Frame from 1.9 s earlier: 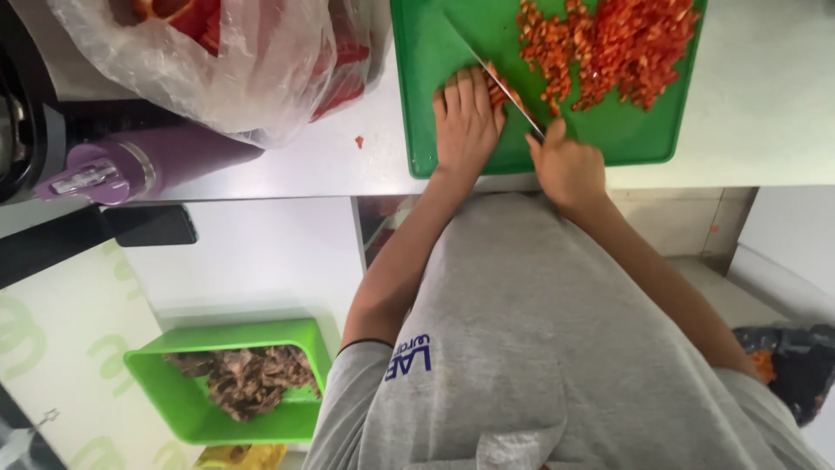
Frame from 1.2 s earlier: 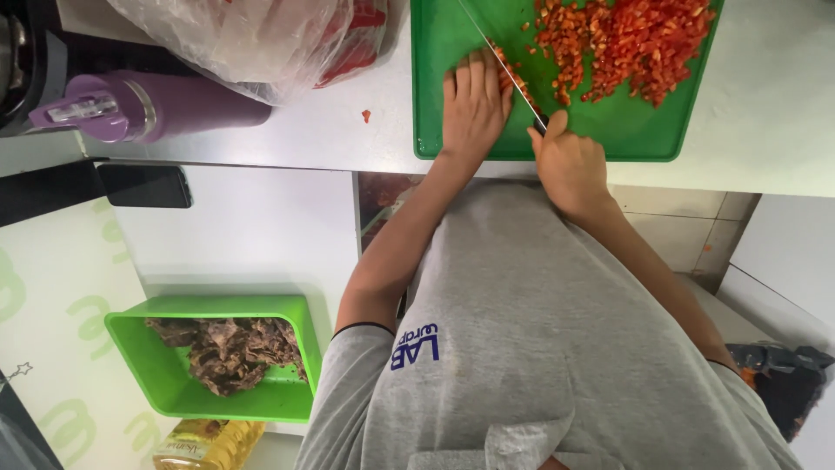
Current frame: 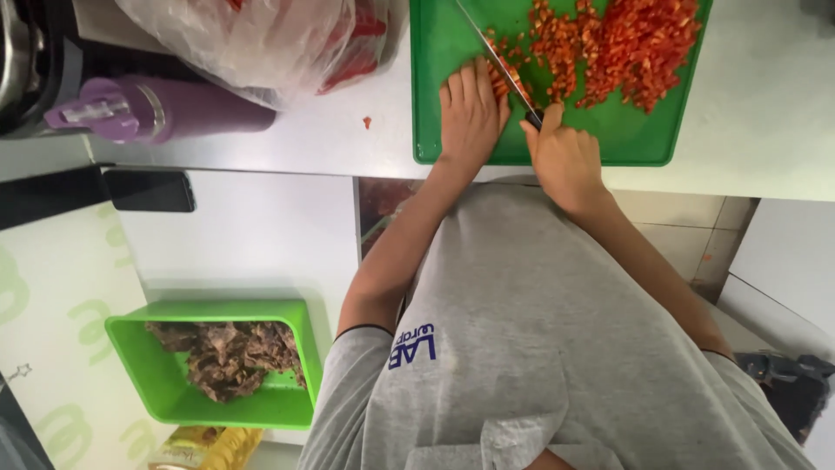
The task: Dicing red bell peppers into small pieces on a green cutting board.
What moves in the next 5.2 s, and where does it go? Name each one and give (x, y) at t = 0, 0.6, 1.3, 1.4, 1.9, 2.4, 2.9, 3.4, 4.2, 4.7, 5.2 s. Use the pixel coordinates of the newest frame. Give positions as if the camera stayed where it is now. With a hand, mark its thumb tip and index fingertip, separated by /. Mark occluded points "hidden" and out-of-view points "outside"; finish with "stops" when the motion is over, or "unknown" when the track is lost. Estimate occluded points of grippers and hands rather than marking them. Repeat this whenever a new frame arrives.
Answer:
black-handled kitchen knife: (504, 69) (504, 75) (497, 68) (514, 68) (565, 61) (619, 87) (735, 144) (708, 81) (508, 88) (499, 89) (491, 61)
bunch of red pepper strips: (496, 80) (500, 87) (494, 88) (491, 87) (465, 83) (465, 83) (465, 83) (465, 83) (486, 83) stops
pile of diced red pepper: (618, 47) (618, 47) (618, 47) (618, 47) (618, 47) (642, 32) (642, 42) (641, 50) (619, 40) stops
left hand: (506, 96)/(479, 57) (506, 96)/(482, 59) (501, 95)/(474, 57) (499, 97)/(473, 57) (549, 115)/(547, 50) (606, 129)/(637, 56) (582, 65)/(627, 31) (583, 73)/(593, 49) (499, 95)/(491, 77) (491, 95)/(488, 79) (489, 93)/(484, 74)
right hand: (522, 127)/(551, 124) (522, 126)/(553, 124) (513, 116)/(544, 112) (528, 120)/(556, 121) (577, 118)/(601, 120) (629, 148)/(660, 152) (759, 218)/(785, 220) (703, 160)/(723, 161) (541, 150)/(560, 141) (524, 154)/(556, 159) (519, 129)/(545, 127)

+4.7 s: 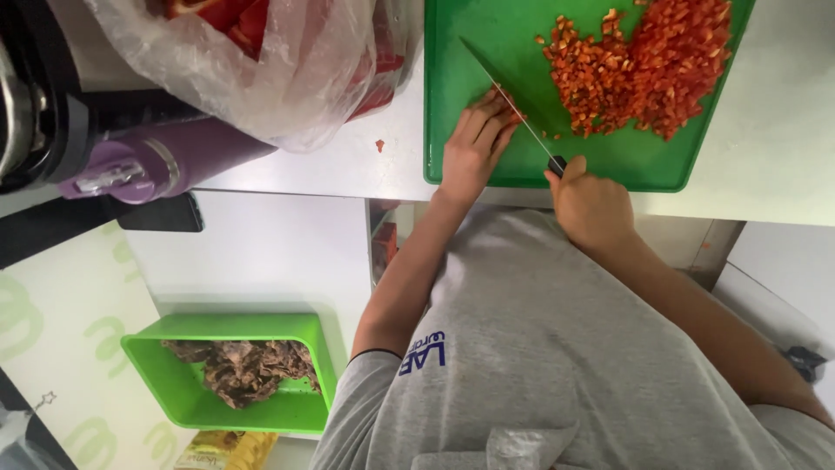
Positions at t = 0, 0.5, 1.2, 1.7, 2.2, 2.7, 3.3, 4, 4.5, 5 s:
black-handled kitchen knife: (519, 115) (512, 88) (500, 106) (516, 121) (502, 110) (553, 87) (556, 85) (535, 88) (533, 73) (524, 89)
bunch of red pepper strips: (504, 108) (508, 109) (500, 111) (501, 116) (500, 115) (503, 122) (523, 91) (523, 91) (521, 94) (518, 99)
left hand: (513, 126)/(512, 112) (511, 124)/(507, 107) (512, 127)/(511, 114) (513, 125)/(508, 112) (512, 129)/(510, 115) (524, 142)/(511, 121) (533, 109)/(533, 88) stops
right hand: (544, 180)/(576, 186) (539, 155)/(566, 154) (527, 163)/(555, 158) (546, 178)/(575, 178) (528, 163)/(558, 152) (567, 142)/(596, 145) (572, 146)/(598, 150) (559, 149)/(592, 150) (555, 142)/(585, 137) (548, 148)/(578, 148)

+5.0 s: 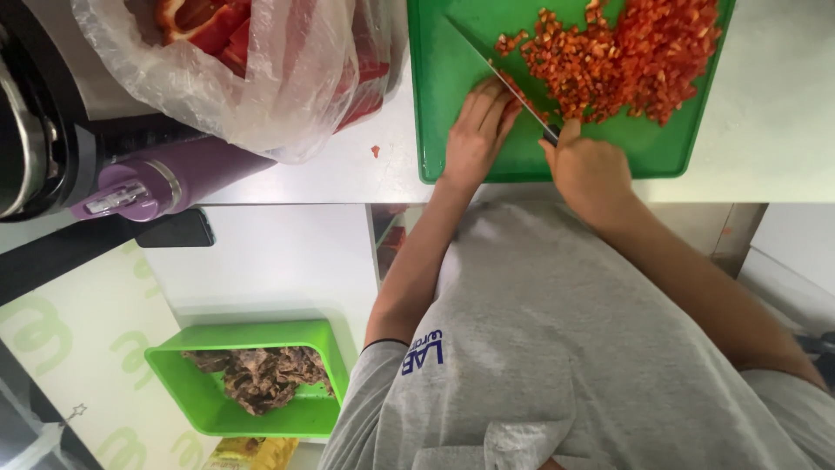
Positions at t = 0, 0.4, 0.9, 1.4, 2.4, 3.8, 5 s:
black-handled kitchen knife: (511, 89) (512, 68) (513, 97) (500, 85) (505, 92) (498, 81) (489, 84)
bunch of red pepper strips: (509, 98) (508, 98) (508, 105) (503, 106) (500, 104) (498, 110) (490, 108)
left hand: (517, 107)/(512, 91) (515, 110)/(510, 93) (517, 111)/(509, 98) (516, 116)/(509, 102) (508, 112)/(503, 99) (506, 117)/(503, 107) (499, 121)/(499, 108)
right hand: (540, 147)/(571, 145) (529, 118)/(557, 118) (541, 151)/(572, 151) (525, 139)/(555, 136) (532, 145)/(562, 144) (515, 123)/(544, 122) (512, 132)/(537, 127)

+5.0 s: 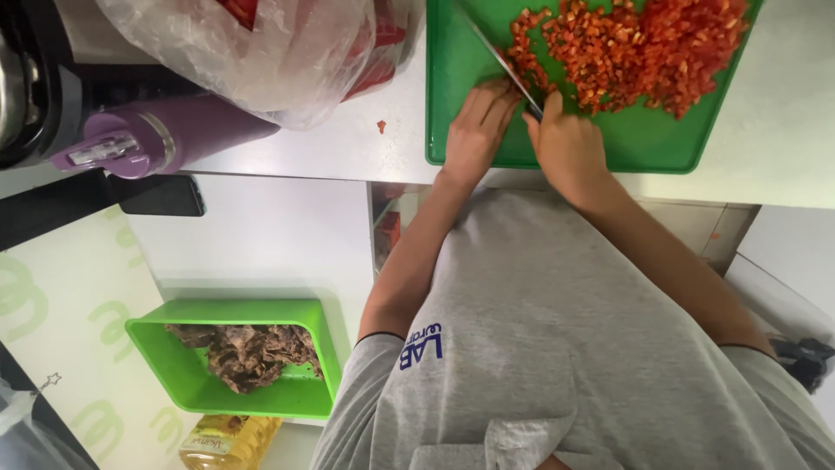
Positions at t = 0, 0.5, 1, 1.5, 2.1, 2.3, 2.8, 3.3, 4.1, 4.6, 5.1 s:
black-handled kitchen knife: (506, 67) (514, 96) (527, 93) (521, 95) (500, 75) (529, 92) (538, 90) (522, 97) (542, 99) (541, 87) (519, 98)
left hand: (515, 105)/(518, 91) (515, 104)/(511, 98) (516, 102)/(516, 92) (518, 102)/(517, 92) (514, 105)/(515, 97) (513, 101)/(510, 91) (511, 97)/(505, 95) (505, 99)/(504, 96) (502, 111)/(512, 85) (504, 102)/(504, 86) (498, 102)/(497, 90)
right hand: (525, 118)/(552, 115) (546, 153)/(576, 150) (557, 153)/(588, 152) (555, 158)/(582, 153) (530, 125)/(558, 124) (567, 148)/(597, 144) (573, 153)/(601, 149) (559, 152)/(589, 153) (576, 152)/(607, 151) (571, 148)/(599, 145) (556, 157)/(584, 154)

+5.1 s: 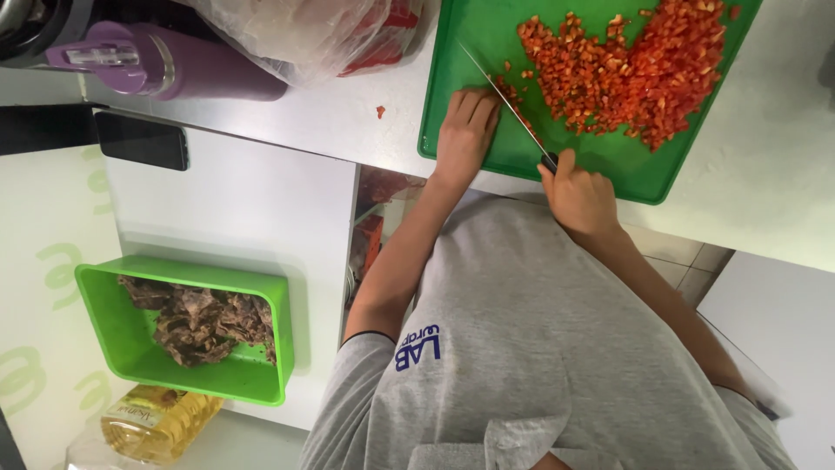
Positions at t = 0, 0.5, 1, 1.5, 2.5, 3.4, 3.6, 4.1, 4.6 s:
black-handled kitchen knife: (514, 111) (511, 77) (525, 103) (526, 90) (521, 98) (514, 102) (510, 86) (515, 88) (580, 87)
left hand: (497, 107)/(499, 95) (496, 109)/(503, 97) (502, 101)/(509, 90) (498, 106)/(509, 87) (505, 104)/(509, 98) (497, 108)/(500, 101) (500, 105)/(501, 99) (498, 100)/(497, 98) (560, 149)/(612, 128)
right hand: (540, 171)/(565, 172) (529, 136)/(554, 138) (544, 163)/(571, 162) (542, 153)/(568, 153) (546, 159)/(572, 157) (541, 157)/(565, 156) (534, 142)/(560, 141) (542, 151)/(568, 149) (592, 158)/(620, 157)

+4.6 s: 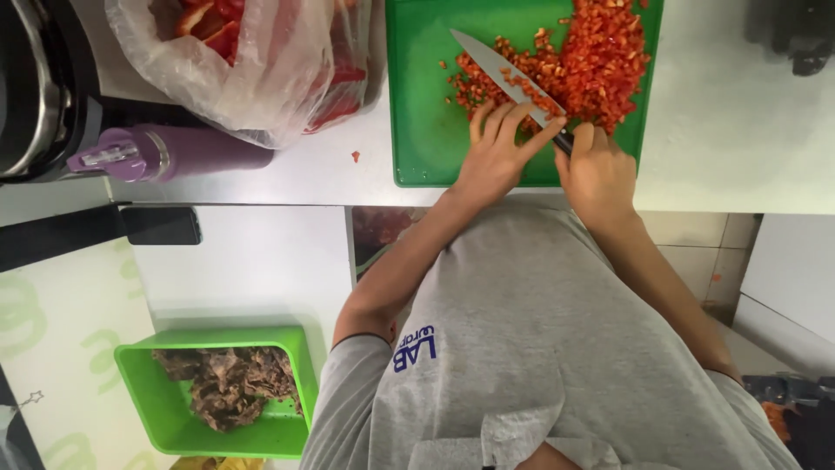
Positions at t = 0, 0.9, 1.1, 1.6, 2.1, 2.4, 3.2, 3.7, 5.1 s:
black-handled kitchen knife: (524, 91) (651, 111) (593, 121) (509, 116) (572, 104) (599, 96) (582, 95) (582, 89) (621, 79)
pile of diced red pepper: (571, 72) (571, 72) (571, 72) (571, 72) (626, 78) (638, 77) (627, 65) (620, 58) (617, 81)
left hand: (520, 150)/(557, 120) (525, 92)/(529, 73) (520, 108)/(511, 100) (481, 123)/(474, 97) (472, 128)/(475, 104) (464, 133)/(470, 113) (462, 141)/(466, 121) (437, 119)/(436, 97) unknown
right hand: (554, 152)/(579, 144) (669, 177)/(687, 177) (620, 177)/(630, 176) (528, 169)/(548, 168) (565, 163)/(584, 177) (593, 158)/(609, 175) (583, 153)/(602, 163) (583, 154)/(603, 162) (616, 154)/(628, 161)

